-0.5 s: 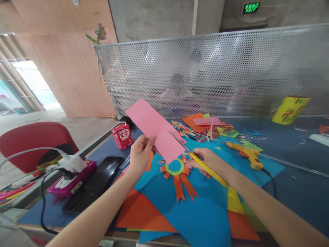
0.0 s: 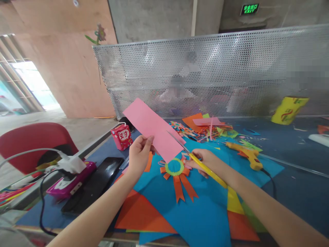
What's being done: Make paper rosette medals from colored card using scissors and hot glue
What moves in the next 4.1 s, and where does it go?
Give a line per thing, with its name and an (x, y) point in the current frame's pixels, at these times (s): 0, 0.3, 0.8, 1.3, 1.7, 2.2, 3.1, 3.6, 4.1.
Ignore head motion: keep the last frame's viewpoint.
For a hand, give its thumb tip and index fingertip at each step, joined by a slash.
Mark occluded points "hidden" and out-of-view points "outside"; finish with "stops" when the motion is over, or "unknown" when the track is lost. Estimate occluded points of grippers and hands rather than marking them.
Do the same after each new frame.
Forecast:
pink card sheet: (153, 128) (153, 128) (155, 129) (153, 128) (155, 129) (158, 130) (166, 141) (165, 138) (162, 136)
left hand: (154, 136)/(153, 141) (154, 137)/(154, 141) (156, 138)/(155, 142) (157, 138)/(156, 142) (158, 138)/(157, 143) (160, 140)/(160, 145) (163, 143)/(162, 147) stops

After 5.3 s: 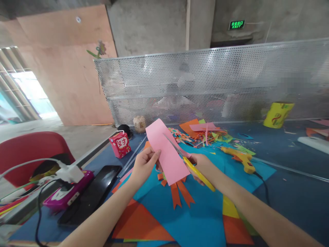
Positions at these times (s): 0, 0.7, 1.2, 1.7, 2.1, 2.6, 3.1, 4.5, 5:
pink card sheet: (166, 151) (151, 139) (155, 135) (173, 151) (174, 153) (178, 160) (178, 161) (181, 164) (184, 170)
left hand: (162, 150)/(161, 155) (146, 139)/(147, 143) (152, 141)/(154, 143) (167, 155)/(167, 162) (166, 156)/(168, 162) (172, 161)/(171, 173) (173, 161)/(171, 174) (177, 169)/(175, 181) (179, 174)/(176, 186)
right hand: (180, 162)/(185, 169) (182, 163)/(189, 163) (177, 163)/(187, 165) (178, 161)/(184, 164) (179, 159)/(185, 168) unknown

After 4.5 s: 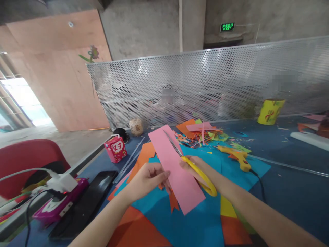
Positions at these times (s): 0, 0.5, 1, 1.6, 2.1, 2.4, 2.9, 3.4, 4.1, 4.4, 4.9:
yellow-handled scissors: (186, 161) (185, 160) (189, 156) (197, 149) (193, 149) (195, 148) (185, 164) (183, 167) (188, 167) (187, 169) (187, 170)
pink card sheet: (175, 167) (178, 173) (179, 177) (142, 155) (115, 176) stops
narrow pink card strip: hidden hidden hidden (175, 155) (180, 155) (173, 149) (162, 154) (164, 160) (125, 142) (124, 142) (136, 145)
left hand: (172, 172)/(171, 184) (174, 177)/(173, 190) (170, 178)/(168, 187) (141, 154)/(143, 151) (164, 150)/(173, 148) (159, 143)/(160, 143) (168, 154)/(164, 161) (168, 160)/(166, 163) (140, 145)/(140, 145) (135, 142)/(135, 143) (146, 148)/(146, 148)
right hand: (173, 165)/(182, 171) (176, 160)/(182, 172) (177, 153)/(186, 168) (184, 144)/(193, 153) (183, 146)/(189, 153) (186, 145)/(190, 150) (170, 171)/(180, 164) (170, 173)/(178, 165) (177, 172)/(183, 170) (177, 174)/(186, 171) (177, 175)/(185, 172)

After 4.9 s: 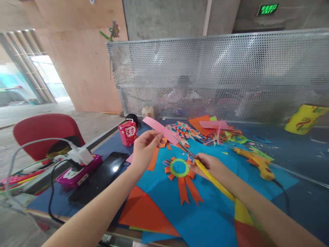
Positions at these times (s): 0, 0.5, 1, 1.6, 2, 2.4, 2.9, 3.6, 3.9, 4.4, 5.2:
narrow pink card strip: (161, 129) (165, 132) (166, 132) (166, 132) (168, 133) (168, 134) (170, 135) (173, 141) (172, 140) (170, 139) (165, 140)
left hand: (162, 135)/(161, 136) (165, 136)/(164, 138) (165, 136)/(164, 137) (164, 136)/(164, 137) (167, 138)/(166, 141) (167, 138)/(167, 142) (169, 140)/(168, 145) (170, 141)/(170, 147) (166, 138)/(168, 144) (168, 139)/(167, 147) (165, 139)/(167, 147)
right hand: (189, 168)/(197, 167) (188, 168)/(198, 168) (187, 169)/(200, 169) (189, 168)/(202, 170) (188, 168)/(197, 170) (187, 167)/(199, 170) (187, 167)/(198, 170) (188, 169)/(197, 171) stops

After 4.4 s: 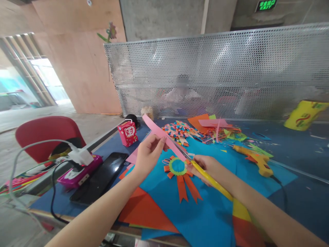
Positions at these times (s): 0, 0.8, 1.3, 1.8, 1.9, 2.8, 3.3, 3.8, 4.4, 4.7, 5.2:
right hand: (184, 169)/(195, 170) (185, 166)/(196, 172) (185, 168)/(194, 171) (184, 169)/(193, 171) (184, 169)/(193, 171) (182, 169)/(192, 172) (183, 168)/(186, 169) (183, 170)/(184, 167) (183, 170)/(188, 171) (183, 170)/(187, 169) (182, 169)/(189, 172)

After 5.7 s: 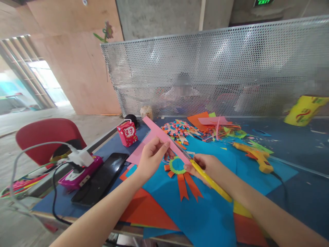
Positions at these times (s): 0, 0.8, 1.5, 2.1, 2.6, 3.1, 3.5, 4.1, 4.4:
narrow pink card strip: (166, 139) (170, 146) (178, 154) (174, 148) (174, 147) (174, 149) (178, 153) (179, 155) (181, 156)
left hand: (170, 142)/(169, 148) (169, 143)/(172, 151) (167, 140)/(168, 150) (169, 142)/(171, 151) (171, 143)/(173, 153) (172, 144)/(174, 154) (176, 147)/(177, 159) (178, 150)/(178, 162) (181, 153)/(180, 166)

